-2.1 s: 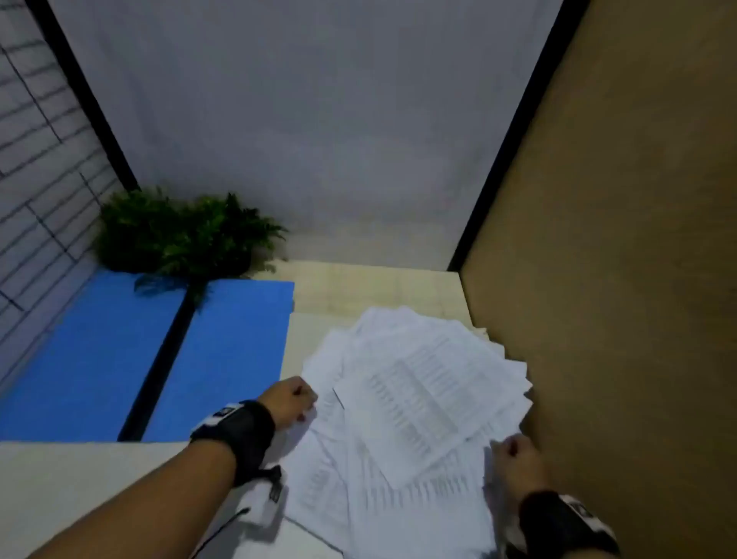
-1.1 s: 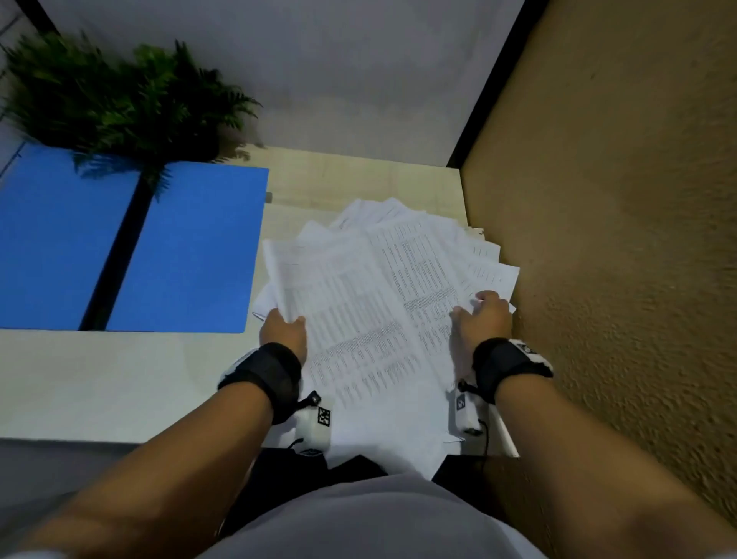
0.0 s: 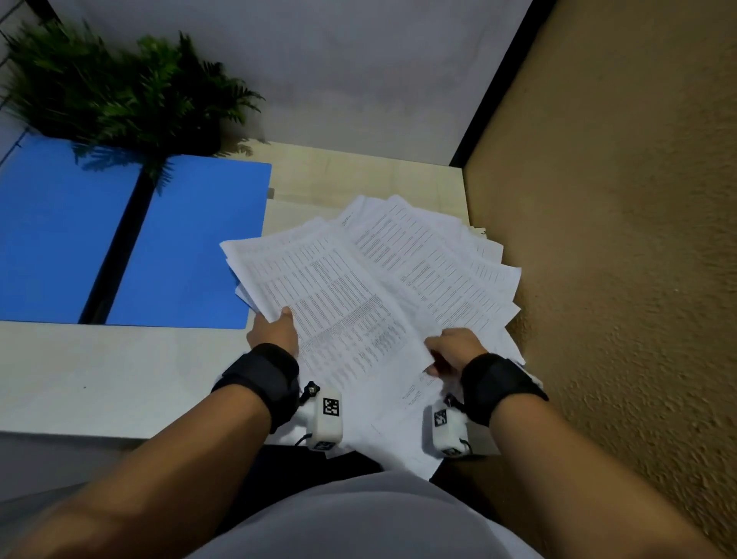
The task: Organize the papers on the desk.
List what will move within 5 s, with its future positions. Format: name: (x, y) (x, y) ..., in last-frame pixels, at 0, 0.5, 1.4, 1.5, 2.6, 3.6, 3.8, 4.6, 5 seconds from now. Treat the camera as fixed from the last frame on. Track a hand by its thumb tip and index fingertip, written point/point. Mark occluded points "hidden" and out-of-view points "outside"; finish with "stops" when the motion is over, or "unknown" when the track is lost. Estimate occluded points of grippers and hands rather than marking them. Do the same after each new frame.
stack of white printed papers: (340, 317) (356, 324) (368, 289) (367, 286) (375, 329) (355, 331) (350, 331) (372, 330) (351, 336)
left hand: (284, 305)/(279, 308) (298, 305)/(271, 277) (324, 252)/(314, 249) (325, 247)/(314, 248) (353, 320)/(317, 290) (314, 322)/(285, 295) (308, 324)/(295, 320) (331, 309)/(309, 306) (305, 332)/(298, 313)
right hand: (427, 354)/(432, 352) (462, 337)/(474, 334) (456, 332)/(469, 323) (459, 329)/(465, 325) (430, 300)/(424, 312) (432, 304)/(437, 312) (439, 305)/(444, 309) (421, 314)/(427, 320) (448, 322)/(480, 319)

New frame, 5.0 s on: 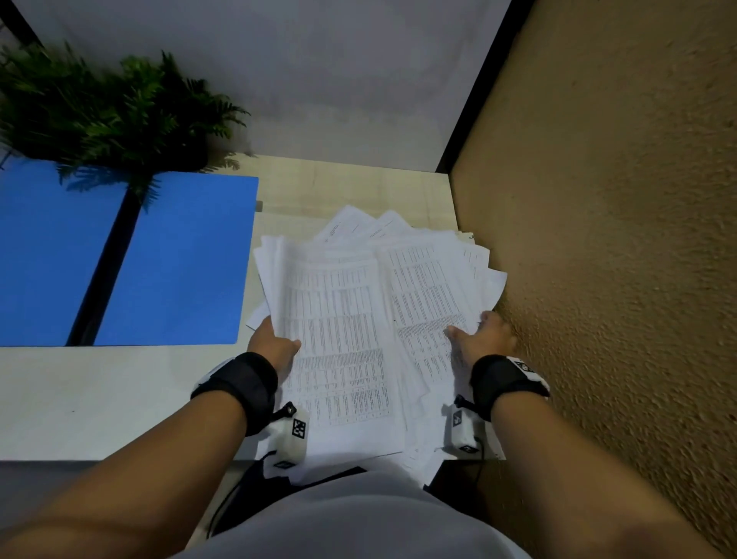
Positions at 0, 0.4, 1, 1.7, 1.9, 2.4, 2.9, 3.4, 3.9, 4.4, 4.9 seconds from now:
stack of white printed papers: (343, 346) (349, 344) (347, 347) (362, 352) (356, 341) (360, 340) (336, 335) (356, 334) (370, 336) (381, 347) (395, 349)
left hand: (296, 344)/(289, 325) (300, 350)/(294, 328) (299, 350)/(295, 330) (292, 301)/(294, 313) (323, 345)/(310, 320) (307, 315)/(294, 319) (279, 352)/(275, 339) (301, 340)/(294, 338) (320, 348)/(303, 323) (327, 347)/(313, 328) (350, 348)/(337, 327)
right hand: (440, 328)/(471, 323) (454, 322)/(475, 298) (501, 275)/(503, 265) (453, 242)/(449, 222) (413, 272)/(421, 251) (421, 330)/(420, 327) (433, 314)/(457, 298) (441, 347)/(432, 347) (425, 355)/(416, 352) (452, 340)/(446, 323) (411, 340)/(421, 332)

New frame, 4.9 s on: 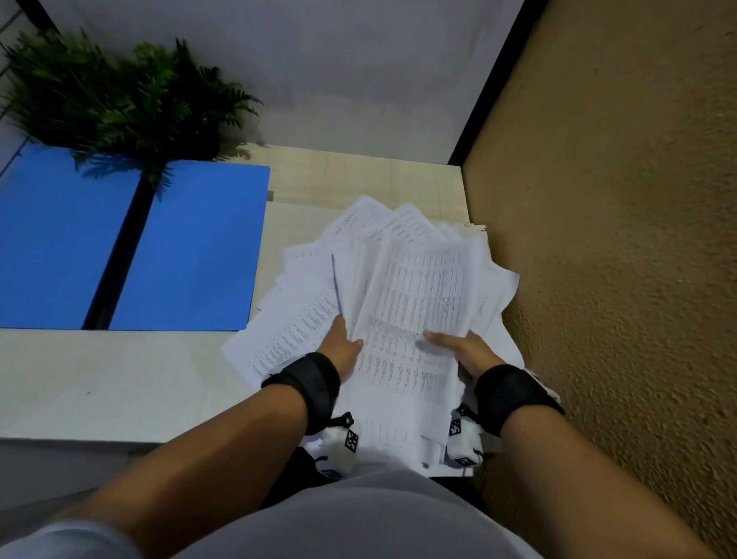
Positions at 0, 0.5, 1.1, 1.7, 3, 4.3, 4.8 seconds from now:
stack of white printed papers: (405, 340) (418, 333) (412, 332) (392, 328) (350, 344) stops
left hand: (360, 338)/(347, 317) (298, 328)/(261, 327) (284, 309)/(287, 318) (304, 218)/(303, 211) (295, 335)/(283, 334) (311, 337)/(293, 333) (321, 317)/(286, 317)
right hand: (422, 331)/(431, 324) (467, 342)/(475, 341) (460, 345)/(469, 329) (446, 335)/(459, 310) (437, 327)/(433, 327) (622, 169)/(621, 161) (392, 298)/(408, 291)

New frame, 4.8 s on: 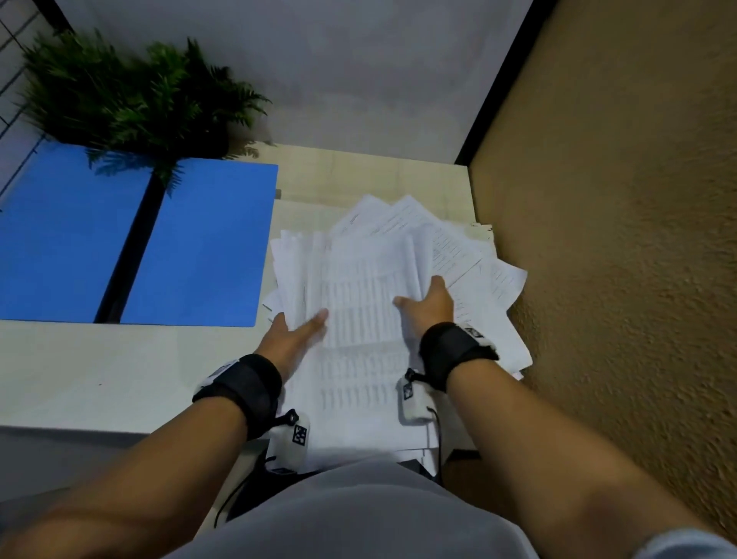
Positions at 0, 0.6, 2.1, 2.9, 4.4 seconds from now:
stack of white printed papers: (359, 340) (337, 344) (374, 336) (354, 294) (353, 327)
left hand: (327, 314)/(293, 314) (290, 351)/(288, 327) (334, 327)/(326, 312) (303, 277)/(300, 275) (306, 324)/(304, 315)
right hand: (398, 296)/(414, 289) (436, 285)/(440, 287) (432, 325)/(430, 324) (464, 338)/(485, 340) (539, 207)/(539, 216)

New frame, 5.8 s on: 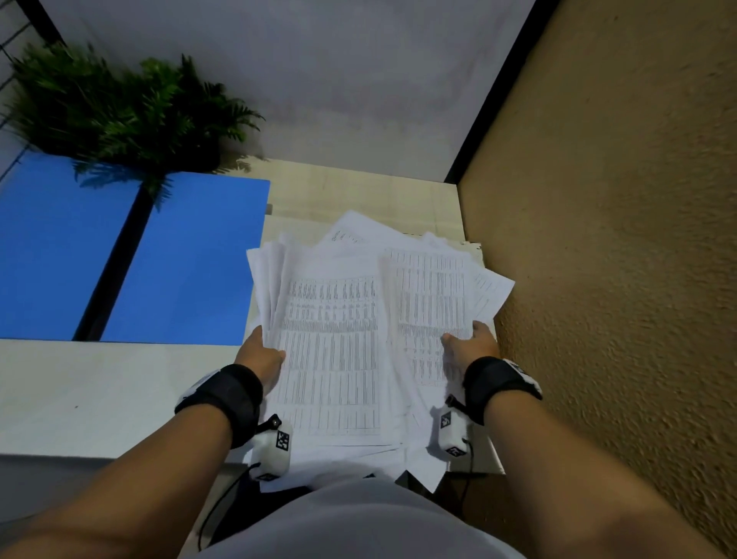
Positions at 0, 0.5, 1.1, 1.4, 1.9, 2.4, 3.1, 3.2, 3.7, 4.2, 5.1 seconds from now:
stack of white printed papers: (343, 352) (343, 351) (350, 342) (338, 352) (330, 348) (345, 323) (351, 316) (349, 317) (343, 321) (336, 353) (347, 349)
left hand: (279, 353)/(279, 335) (278, 355)/(284, 336) (293, 307)/(274, 328) (287, 357)/(280, 333) (260, 360)/(261, 339) (285, 313)/(274, 289) (286, 305)/(282, 300) (290, 304)/(288, 303) (276, 302)/(272, 303) (280, 330)/(263, 343) (301, 351)/(292, 340)
right hand: (445, 337)/(456, 330) (484, 316)/(481, 308) (410, 329)/(414, 312) (385, 343)/(393, 352) (391, 354)/(395, 350) (400, 346)/(403, 350) (491, 341)/(491, 333) (506, 317)/(501, 315) (456, 267)/(459, 259) (373, 345)/(387, 331) (407, 331)/(430, 328)

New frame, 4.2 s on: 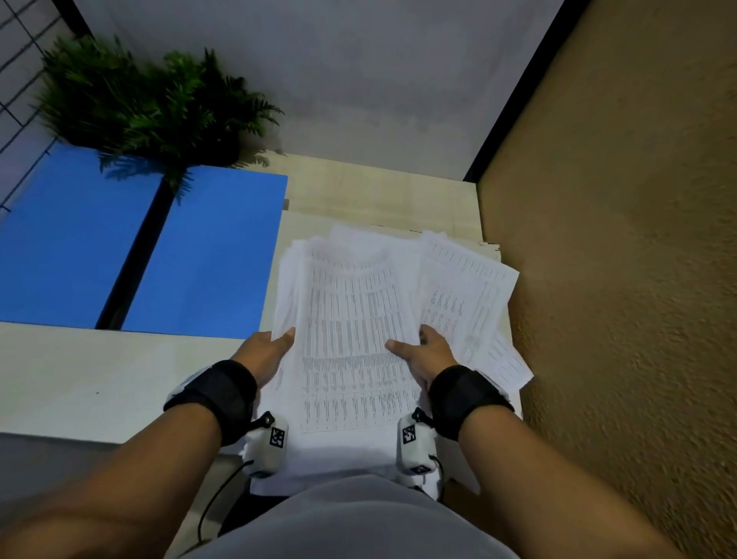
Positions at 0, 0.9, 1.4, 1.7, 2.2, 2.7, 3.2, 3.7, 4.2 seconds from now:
left hand: (294, 327)/(277, 339) (314, 348)/(305, 337) (311, 359)/(292, 343) (310, 357)/(292, 342) (301, 344)/(298, 336) (306, 337)/(284, 331) (312, 341)/(290, 338) (303, 350)/(299, 346) (304, 350)/(294, 349)
right hand: (387, 345)/(401, 331) (421, 332)/(444, 329) (438, 335)/(455, 330) (498, 302)/(500, 309) (460, 297)/(478, 267) (420, 348)/(419, 345) (407, 350)/(416, 319) (456, 327)/(470, 312) (472, 331)/(473, 331)

